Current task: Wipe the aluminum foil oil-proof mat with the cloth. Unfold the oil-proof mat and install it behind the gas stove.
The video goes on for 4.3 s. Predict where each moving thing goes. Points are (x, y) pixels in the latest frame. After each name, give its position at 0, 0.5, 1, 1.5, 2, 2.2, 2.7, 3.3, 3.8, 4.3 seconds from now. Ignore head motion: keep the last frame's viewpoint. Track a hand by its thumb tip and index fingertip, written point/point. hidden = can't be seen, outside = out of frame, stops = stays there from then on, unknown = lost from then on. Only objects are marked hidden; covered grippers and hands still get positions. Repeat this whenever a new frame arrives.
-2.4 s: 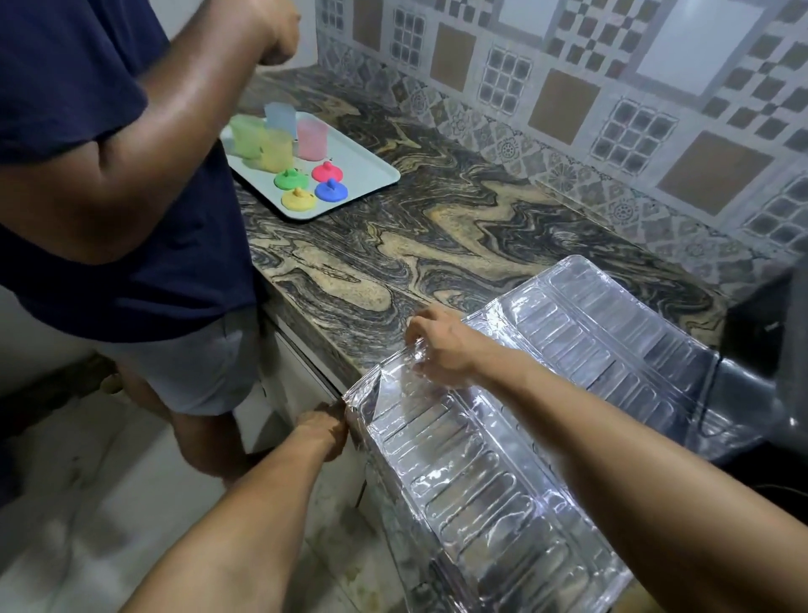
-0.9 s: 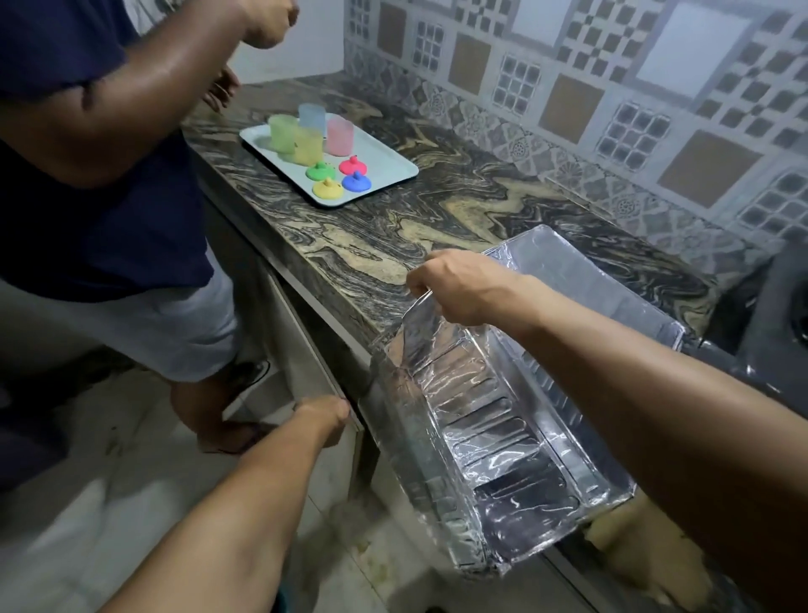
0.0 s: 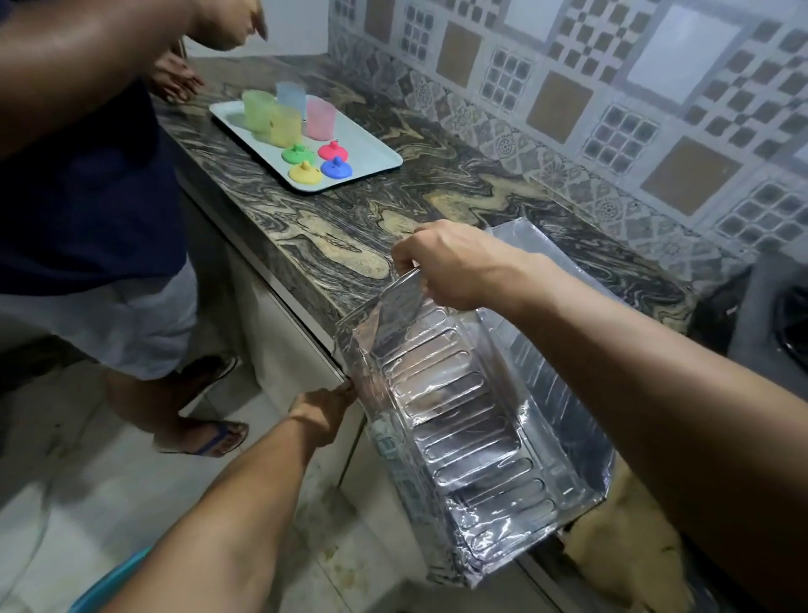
folding aluminum foil mat: (486, 404) (455, 381) (413, 363) (386, 302) (452, 200) (491, 160) (594, 110) (770, 16) (698, 113) (597, 169)
off-white cabinet door: (290, 367) (222, 418) outside stops
left hand: (326, 412)/(360, 380) (269, 448)/(310, 407) (265, 455)/(290, 414) unknown
right hand: (434, 267)/(409, 273) (441, 242)/(422, 238) (501, 168)/(484, 187) (563, 37)/(550, 64) outside outside outside outside outside (718, 39)/(727, 23)

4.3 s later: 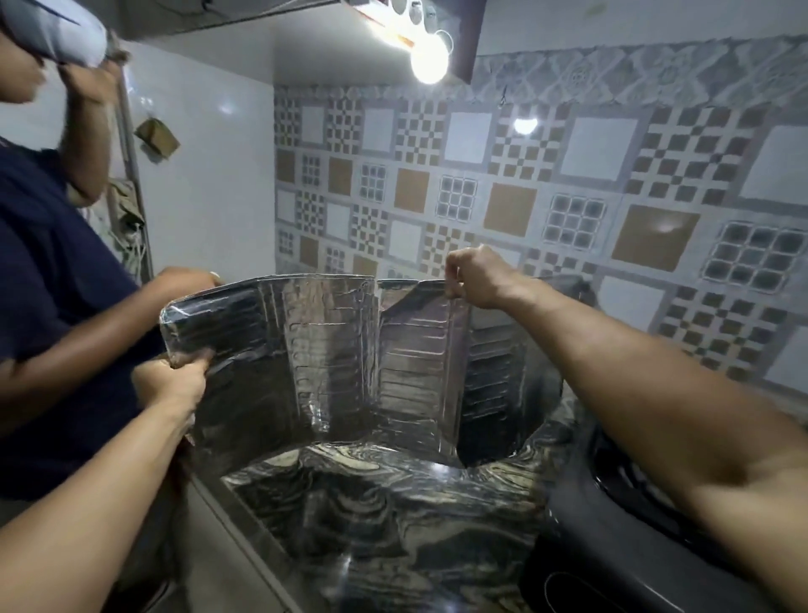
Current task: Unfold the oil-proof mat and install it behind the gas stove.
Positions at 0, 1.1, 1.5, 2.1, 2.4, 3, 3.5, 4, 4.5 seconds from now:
folding aluminum foil mat: (404, 369) (482, 310) (586, 300) (730, 337) (756, 376) (728, 385) (739, 387) (744, 384) (747, 386)
left hand: (210, 344)/(205, 351) (282, 327)/(257, 338) (393, 331)/(384, 323) (519, 367)/(535, 363) (545, 384)/(547, 381) (548, 373)/(537, 386) (578, 406)/(571, 401) (585, 403)/(579, 401) (597, 410)/(591, 409)
right hand: (450, 291)/(450, 284) (557, 226)/(545, 243) (674, 226)/(658, 236) outside/(803, 292) outside outside outside/(799, 366) (805, 372)/(797, 368) (803, 376)/(798, 366)

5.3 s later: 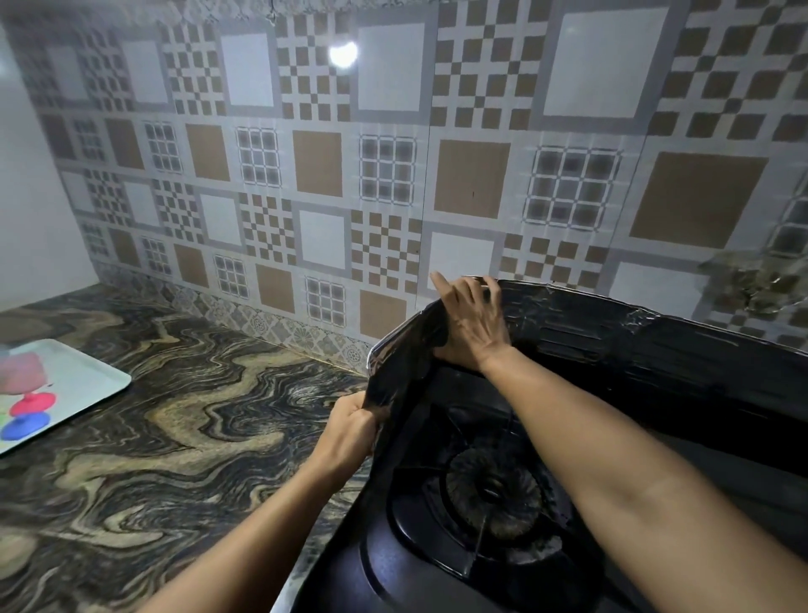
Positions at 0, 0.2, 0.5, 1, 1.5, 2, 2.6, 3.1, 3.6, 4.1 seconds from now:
folding aluminum foil mat: (555, 339) (551, 337) (549, 346) (546, 348) (544, 346) (544, 346) (541, 344) (543, 347) (544, 354) (535, 357)
left hand: (392, 414)/(386, 416) (388, 414)/(385, 421) (395, 397)/(396, 417) (387, 387)/(402, 395) (382, 380)/(389, 374) (386, 381)/(397, 381) (389, 384)/(401, 388) (398, 403)/(398, 407) (376, 433)/(368, 424) (346, 459)/(323, 423)
right hand: (435, 358)/(441, 276) (435, 354)/(439, 270) (472, 292)/(476, 261) (486, 292)/(470, 275) (465, 288)/(465, 287) (477, 296)/(468, 282) (488, 285)/(469, 292) (480, 287)/(477, 259) (507, 304)/(507, 275) (530, 363)/(532, 330)

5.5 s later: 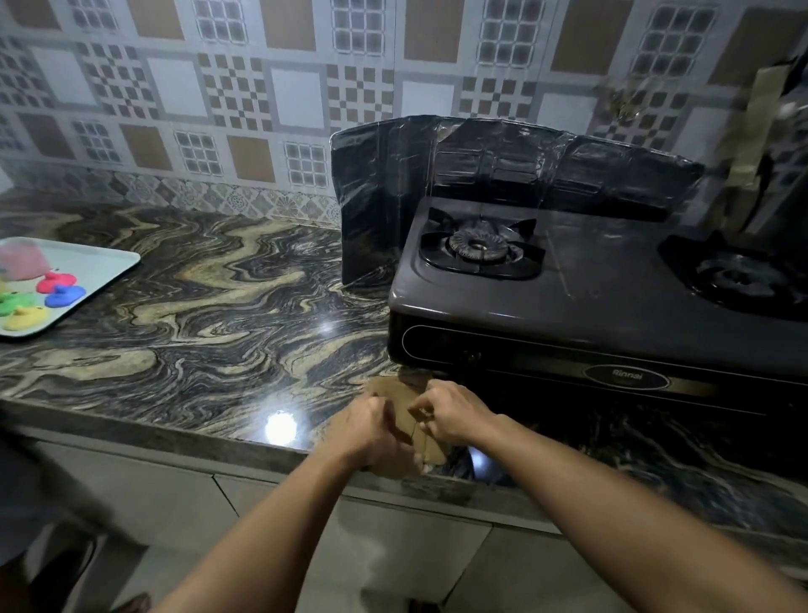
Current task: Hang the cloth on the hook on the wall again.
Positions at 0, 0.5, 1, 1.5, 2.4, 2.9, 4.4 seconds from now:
tan cloth: (404, 427) (402, 425) (388, 403) (388, 317) (563, 212) (632, 180) (604, 165)
left hand: (419, 453)/(393, 425) (394, 442)/(386, 434) (360, 323)/(352, 327) (364, 254)/(363, 250) (548, 132)/(540, 145) (603, 108)/(622, 115) (609, 160)/(597, 140)
right hand: (417, 424)/(411, 413) (415, 414)/(408, 401) (397, 373)/(392, 373) (413, 290)/(426, 302) (642, 165)/(615, 146) (695, 126)/(670, 129) (634, 131)/(624, 114)

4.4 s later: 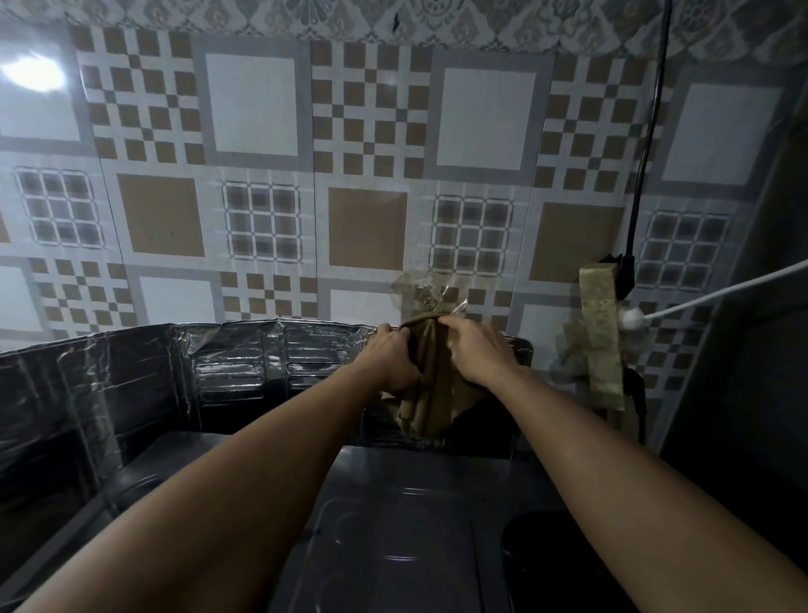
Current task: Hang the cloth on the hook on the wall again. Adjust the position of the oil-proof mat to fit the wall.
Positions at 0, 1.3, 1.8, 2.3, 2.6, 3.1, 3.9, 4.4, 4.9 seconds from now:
folding aluminum foil mat: (265, 367) (265, 367) (265, 367) (265, 367) (265, 367) (253, 389) (256, 387) (277, 367) (273, 369)
left hand: (421, 379)/(409, 346) (272, 565)/(275, 507) (156, 544)/(161, 469) (46, 435)/(54, 380) outside outside outside outside outside
right hand: (452, 337)/(439, 313) (410, 532)/(417, 481) (304, 496)/(319, 444) (222, 401)/(236, 365) (171, 352)/(186, 324) (189, 352)/(190, 311) (205, 337)/(188, 321) (183, 362)/(170, 330) (127, 408)/(138, 314)

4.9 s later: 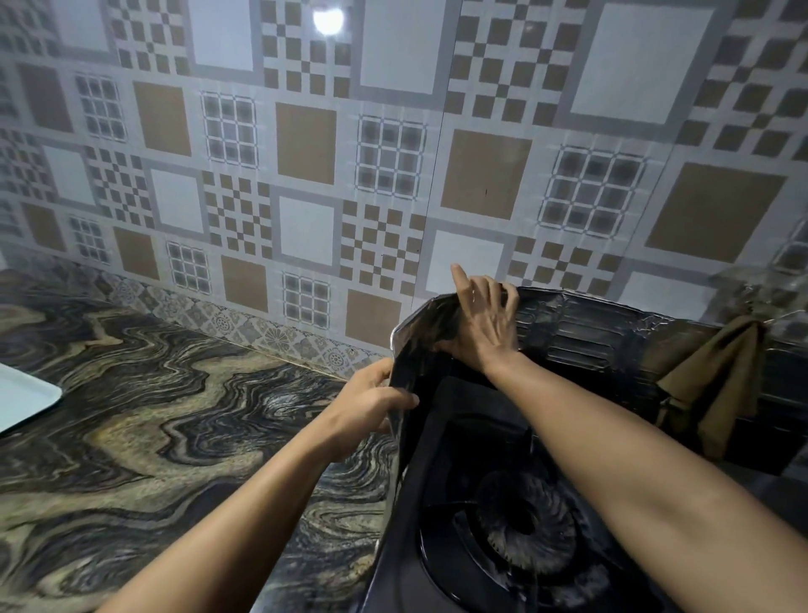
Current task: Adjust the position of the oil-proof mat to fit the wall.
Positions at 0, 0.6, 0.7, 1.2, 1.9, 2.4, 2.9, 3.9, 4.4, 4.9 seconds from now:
folding aluminum foil mat: (555, 339) (562, 340) (565, 339) (578, 337) (584, 338) (584, 337) (581, 340) (577, 340) (573, 343) (569, 339)
left hand: (414, 404)/(416, 388) (428, 407)/(435, 397) (443, 411)/(449, 393) (470, 451)/(453, 394) (464, 423)/(438, 383) (458, 423)/(444, 406) (470, 445)/(436, 402) (411, 492)/(420, 465) (415, 449)/(428, 452) (370, 425)/(368, 396)
right hand: (431, 349)/(458, 268) (435, 362)/(457, 281) (443, 353)/(458, 284) (478, 288)/(469, 287) (439, 309)/(451, 308) (450, 342)/(445, 327) (448, 347)/(441, 341) (459, 354)/(458, 343) (421, 341)/(437, 341) (440, 310)/(449, 319)

